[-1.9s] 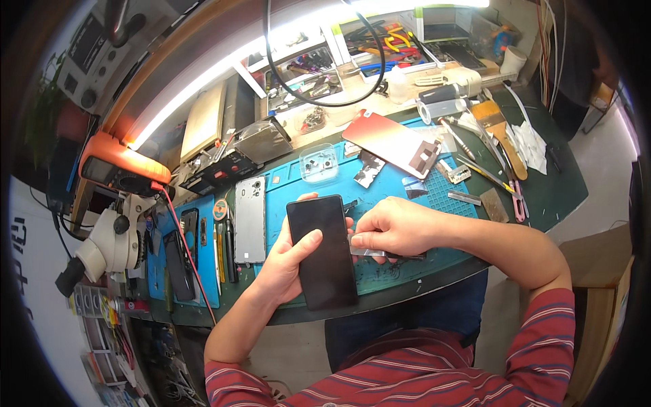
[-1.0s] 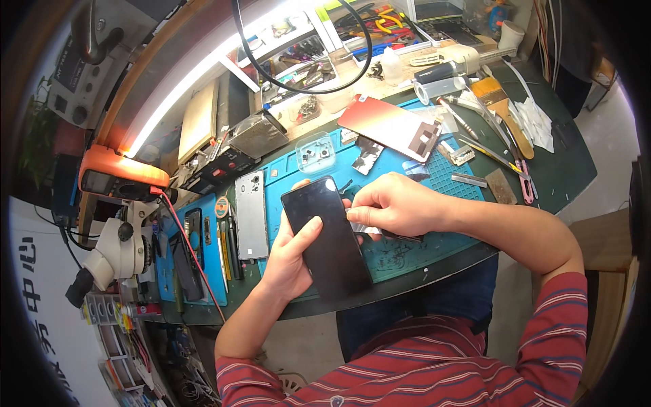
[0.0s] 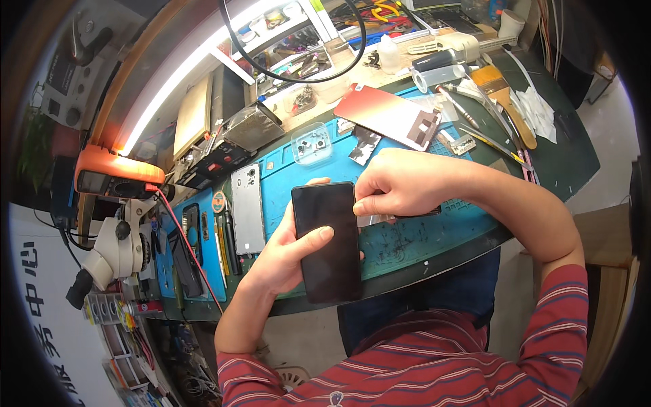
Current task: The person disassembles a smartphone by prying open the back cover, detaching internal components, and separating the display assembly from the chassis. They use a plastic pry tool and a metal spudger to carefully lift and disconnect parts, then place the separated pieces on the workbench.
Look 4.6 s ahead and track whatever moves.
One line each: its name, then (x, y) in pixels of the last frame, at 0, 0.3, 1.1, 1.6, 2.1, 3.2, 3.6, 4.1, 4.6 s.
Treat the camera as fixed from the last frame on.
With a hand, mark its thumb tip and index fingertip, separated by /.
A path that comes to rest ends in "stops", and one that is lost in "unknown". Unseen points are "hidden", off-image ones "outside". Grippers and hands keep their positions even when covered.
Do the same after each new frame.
black smartphone: (328, 242) (324, 231) (329, 241) (329, 228) (328, 212) (311, 194) (311, 194) (310, 190) (317, 191)
blue-handled metal pry blade: (392, 216) (382, 208) (399, 214) (425, 202) (425, 202) hidden hidden hidden hidden
left hand: (332, 229)/(324, 182) (322, 220)/(313, 176) (324, 217)/(329, 190) (288, 196)/(318, 179) (302, 199)/(319, 185) (317, 222)/(300, 193) (314, 222)/(295, 192) (328, 220)/(294, 190) (331, 215)/(301, 189)
right hand: (358, 211)/(370, 213) (352, 195)/(358, 200) (369, 205)/(382, 204) (355, 297)/(336, 216) (319, 257)/(293, 152) (324, 248)/(281, 141) (325, 252)/(280, 143) (324, 243)/(283, 146) (331, 238)/(290, 141)

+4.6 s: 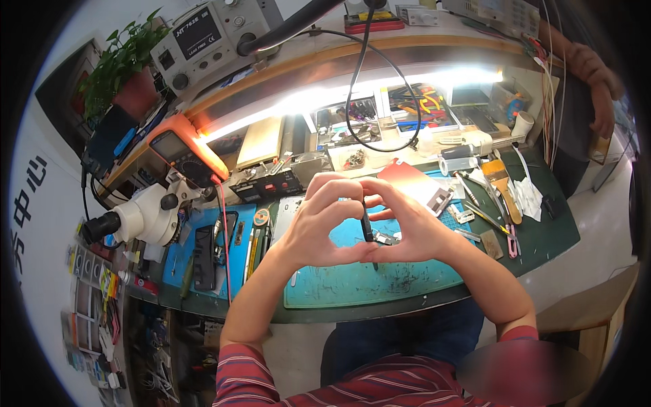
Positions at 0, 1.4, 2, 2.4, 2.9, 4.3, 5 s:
black smartphone: (366, 221) (371, 213) (371, 216) (372, 218) (374, 213) (384, 195) (375, 195)
left hand: (369, 241)/(360, 215) (369, 244)/(344, 187) (365, 248)/(348, 189) (369, 249)/(349, 187) (371, 241)/(346, 187) (385, 228)/(353, 178) (365, 226)/(348, 170)
right hand: (365, 258)/(357, 183) (372, 250)/(361, 179) (369, 254)/(360, 181) (368, 257)/(360, 178) (370, 256)/(362, 175) (379, 238)/(373, 159) (370, 243)/(366, 159)

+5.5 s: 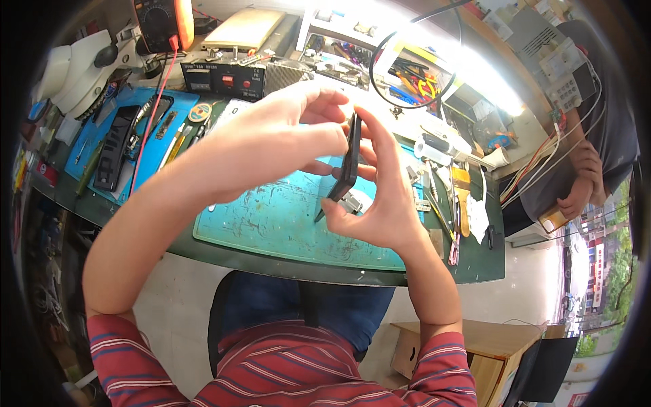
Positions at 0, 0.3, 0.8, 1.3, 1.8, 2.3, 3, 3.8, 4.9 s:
black smartphone: (348, 163) (341, 164) (344, 166) (351, 169) (352, 170) (354, 170) (341, 168) (303, 166) (297, 180)
left hand: (343, 140)/(345, 102) (362, 139)/(354, 125) (372, 136)/(351, 131) (388, 144)/(366, 145) (379, 144)/(369, 146) (371, 139)/(358, 144) (330, 190)/(344, 108) (304, 187)/(280, 102) (310, 213)/(265, 139)
right hand: (328, 205)/(355, 106) (325, 204)/(352, 103) (326, 200)/(357, 107) (330, 202)/(361, 108) (333, 200)/(363, 105) (333, 201)/(363, 107) (329, 201)/(354, 101) (383, 241)/(388, 224) (331, 255)/(341, 223)

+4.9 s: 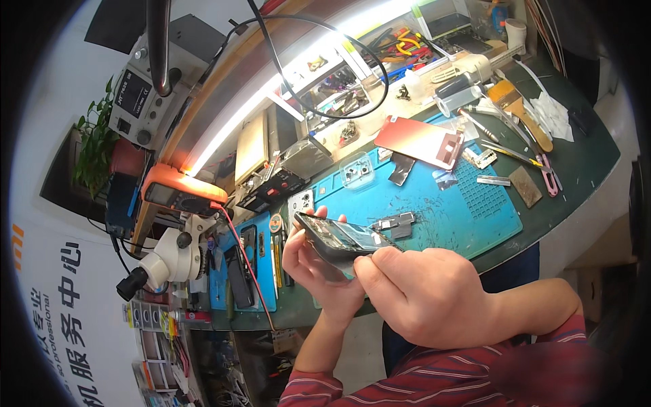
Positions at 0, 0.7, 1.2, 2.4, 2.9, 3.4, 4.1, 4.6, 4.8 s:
black smartphone: (344, 238) (354, 247) (353, 247) (354, 250) (354, 249) (353, 248) (352, 251) stops
blue-handled metal pry blade: hidden hidden hidden hidden hidden (377, 285) (378, 302) (371, 304) (377, 308)
left hand: (376, 251)/(298, 231) (393, 265)/(289, 230) (391, 265)/(290, 228) (389, 264)/(292, 232) (389, 262)/(293, 233) (391, 268)/(293, 231) (392, 266)/(290, 233) (381, 263)/(291, 233) (385, 267)/(289, 236)
right hand: (384, 286)/(370, 261) (406, 293)/(388, 270) (399, 294)/(384, 273) (398, 292)/(384, 273) (392, 293)/(379, 273) (386, 291)/(389, 282) (379, 284)/(372, 275) (376, 290)/(367, 275) (379, 294)/(372, 278)

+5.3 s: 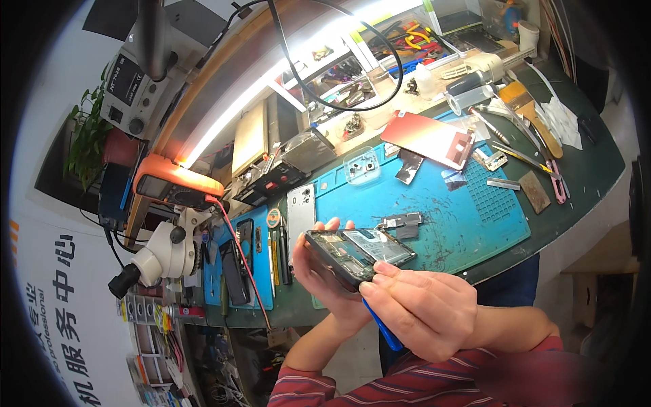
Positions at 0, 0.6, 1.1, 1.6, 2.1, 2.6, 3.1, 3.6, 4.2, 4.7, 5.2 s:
black smartphone: (357, 256) (358, 256) (359, 259) (365, 263) (368, 265) (374, 270) stops
blue-handled metal pry blade: (377, 319) (385, 317) (376, 325) (386, 326) (385, 334) (392, 338) (390, 333) (388, 331) (395, 343) (374, 343) (392, 340)
left hand: (383, 267)/(291, 235) (394, 272)/(297, 238) (377, 266)/(302, 243) (393, 279)/(312, 246) (395, 293)/(324, 242) (407, 294)/(331, 256) (400, 298)/(328, 257) (405, 279)/(331, 255) (407, 302)/(333, 262) (391, 307)/(326, 267) (401, 306)/(332, 260)
right hand: (379, 301)/(373, 283) (385, 298)/(374, 284) (382, 302)/(371, 287) (387, 310)/(379, 292) (375, 312)/(377, 302) (384, 313)/(382, 304) (380, 313)/(376, 300) (374, 310)/(375, 299) (398, 322)/(379, 312) (370, 315)/(369, 306) (388, 311)/(374, 304)

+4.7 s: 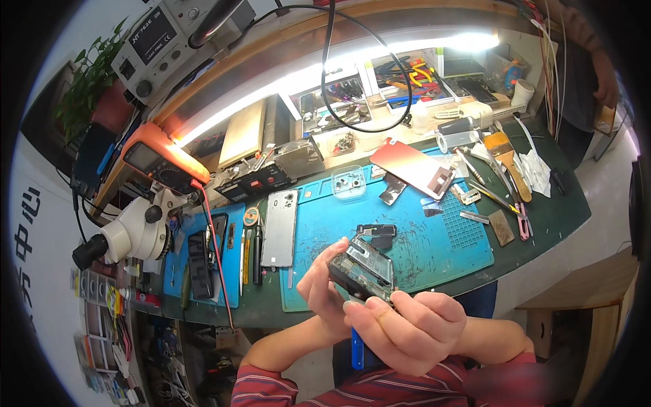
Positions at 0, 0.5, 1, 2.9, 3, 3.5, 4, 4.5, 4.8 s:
black smartphone: (361, 272) (363, 271) (363, 268) (355, 247) (355, 248) (362, 232) (354, 235) (359, 230) (360, 229)
blue-handled metal pry blade: (357, 342) (374, 340) (383, 333) (451, 232) (451, 232) hidden hidden hidden hidden
left hand: (370, 311)/(316, 267) (380, 311)/(322, 261) (389, 305)/(323, 260) (373, 274)/(312, 199) (374, 274)/(315, 196) (372, 268)/(340, 184) (375, 268)/(318, 182) (381, 263)/(325, 181) (379, 264)/(335, 182)
right hand: (357, 314)/(359, 305) (373, 312)/(365, 303) (372, 307)/(369, 296) (449, 225)/(467, 197) (450, 223)/(467, 192) (385, 268)/(358, 192) (382, 271)/(350, 205) (382, 268)/(362, 218) (381, 267)/(361, 216)

